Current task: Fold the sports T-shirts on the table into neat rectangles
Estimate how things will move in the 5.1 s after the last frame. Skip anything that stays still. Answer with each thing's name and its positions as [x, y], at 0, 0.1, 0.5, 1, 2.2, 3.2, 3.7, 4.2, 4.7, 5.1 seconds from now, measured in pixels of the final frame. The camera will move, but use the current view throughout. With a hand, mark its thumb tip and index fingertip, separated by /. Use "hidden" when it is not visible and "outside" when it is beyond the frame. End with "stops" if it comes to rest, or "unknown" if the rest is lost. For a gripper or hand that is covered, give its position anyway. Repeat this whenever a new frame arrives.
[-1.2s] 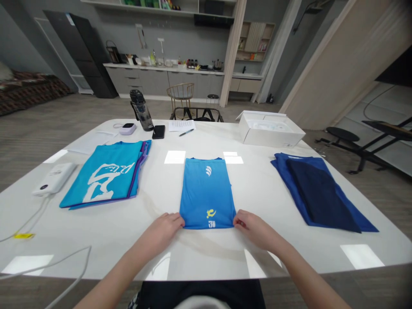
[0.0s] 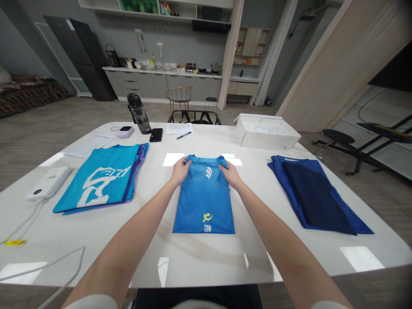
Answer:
blue T-shirt with white and yellow logos: [205, 193] [205, 193] [232, 204] [396, 232] [317, 196] stops
left hand: [191, 161]/[192, 162] [192, 159]/[193, 159] [214, 163]/[216, 158] [359, 167]/[359, 166] [285, 166]/[283, 158] [189, 170]/[191, 164] [111, 164]/[108, 160] [107, 164]/[108, 165] [108, 163]/[109, 164] [111, 153]/[113, 152]
right hand: [219, 166]/[218, 163] [224, 165]/[222, 162] [261, 179]/[256, 178] outside [322, 175]/[326, 169] [204, 178]/[203, 180] [154, 183]/[153, 186] [196, 184]/[197, 186] [194, 185]/[195, 184] [167, 186]/[167, 187]

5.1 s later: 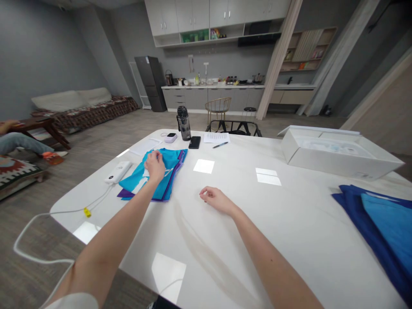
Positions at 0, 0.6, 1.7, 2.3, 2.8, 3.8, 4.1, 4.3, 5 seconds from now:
turquoise T-shirt with white lettering: [151, 173] [221, 187] [248, 203] [250, 208] [244, 206] [232, 212] stops
left hand: [160, 155]/[161, 155] [262, 223]/[267, 230] [251, 173]/[248, 166] [265, 181]/[261, 176] [230, 160]/[233, 162] [220, 152]/[222, 159] [204, 156]/[201, 152] [207, 165]/[211, 159] [209, 160]/[211, 153]
right hand: [202, 196]/[201, 197] [260, 186]/[259, 186] [249, 230]/[260, 231] [254, 236]/[263, 238] [266, 203]/[268, 209] [239, 185]/[242, 190] [227, 178]/[233, 166] [228, 173]/[229, 165] [243, 172]/[248, 162]

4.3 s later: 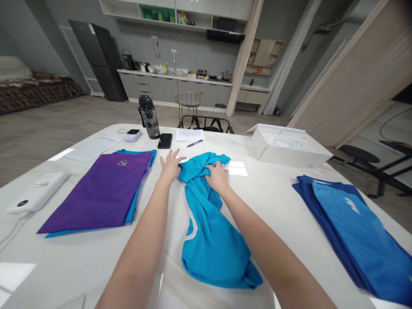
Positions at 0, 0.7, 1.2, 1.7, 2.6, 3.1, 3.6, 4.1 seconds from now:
turquoise T-shirt with white lettering: [209, 221] [211, 218] [213, 214] [225, 206] [227, 203] [230, 202] stops
left hand: [181, 168]/[186, 160] [183, 162]/[185, 154] [192, 165]/[188, 162] [191, 166]/[182, 162] [200, 160]/[194, 154] [222, 178]/[219, 169] [218, 176]/[217, 169] [246, 205]/[248, 197]
right hand: [205, 175]/[206, 166] [220, 172]/[225, 162] [263, 166]/[263, 166] [283, 176]/[286, 173] [236, 163]/[240, 158] [237, 162]/[242, 155] [222, 182]/[223, 174] [233, 200]/[230, 187]

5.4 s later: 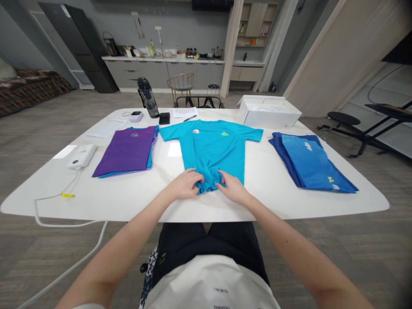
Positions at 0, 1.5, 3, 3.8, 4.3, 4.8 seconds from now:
turquoise T-shirt with white lettering: [214, 153] [213, 167] [213, 172] [213, 172] [217, 166] [214, 166]
left hand: [192, 184]/[202, 183] [173, 215]/[177, 214] [199, 151]/[195, 144] [190, 134]/[183, 132] [211, 125]/[210, 121] [223, 126]/[223, 125]
right hand: [216, 183]/[217, 171] [260, 210]/[259, 211] [231, 155]/[233, 148] [232, 138]/[236, 135] [256, 133]/[257, 130] [260, 133]/[261, 134]

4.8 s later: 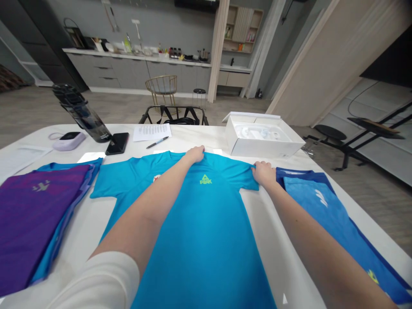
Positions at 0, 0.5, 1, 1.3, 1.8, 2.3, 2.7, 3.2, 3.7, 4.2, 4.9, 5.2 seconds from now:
turquoise T-shirt with white lettering: [190, 219] [194, 219] [169, 225] [170, 226] [172, 224] [171, 222] [170, 227] [171, 237] [167, 249] [158, 253] [146, 272] [138, 307]
left hand: [203, 154]/[204, 151] [203, 153]/[205, 152] [182, 146]/[184, 155] [171, 163]/[169, 162] [163, 159]/[165, 158] [152, 161]/[150, 153] [176, 184]/[175, 171] [176, 184]/[175, 171] [174, 187]/[178, 177] [174, 292]/[184, 268] outside outside
right hand: [253, 168]/[255, 167] [251, 162]/[256, 166] [171, 141]/[175, 146] [202, 157]/[199, 152] [207, 156]/[205, 155] [197, 149]/[201, 146] [189, 167]/[193, 159] [184, 182]/[185, 171] [183, 237]/[185, 215] [191, 233]/[191, 218] outside outside

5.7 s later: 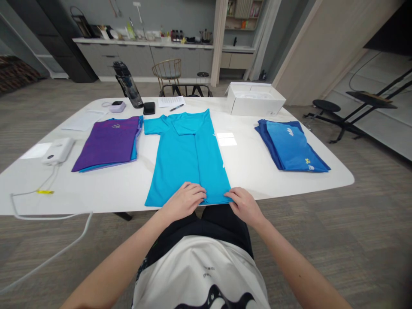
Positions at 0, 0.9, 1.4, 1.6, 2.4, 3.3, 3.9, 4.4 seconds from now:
turquoise T-shirt with white lettering: [188, 156] [186, 158] [186, 162] [186, 162] [185, 153] [191, 150] [193, 154] [196, 152]
left hand: [202, 199]/[207, 201] [202, 197]/[204, 196] [170, 151]/[172, 150] [160, 136]/[162, 134] [149, 120]/[150, 121] [192, 109]/[191, 111] [193, 133]/[195, 132] [202, 120]/[202, 121]
right hand: [233, 199]/[224, 197] [222, 190]/[222, 192] [202, 154]/[202, 155] [193, 143]/[193, 145] [168, 119]/[165, 115] [191, 111]/[190, 111] [196, 119]/[197, 121] [208, 115]/[207, 114]

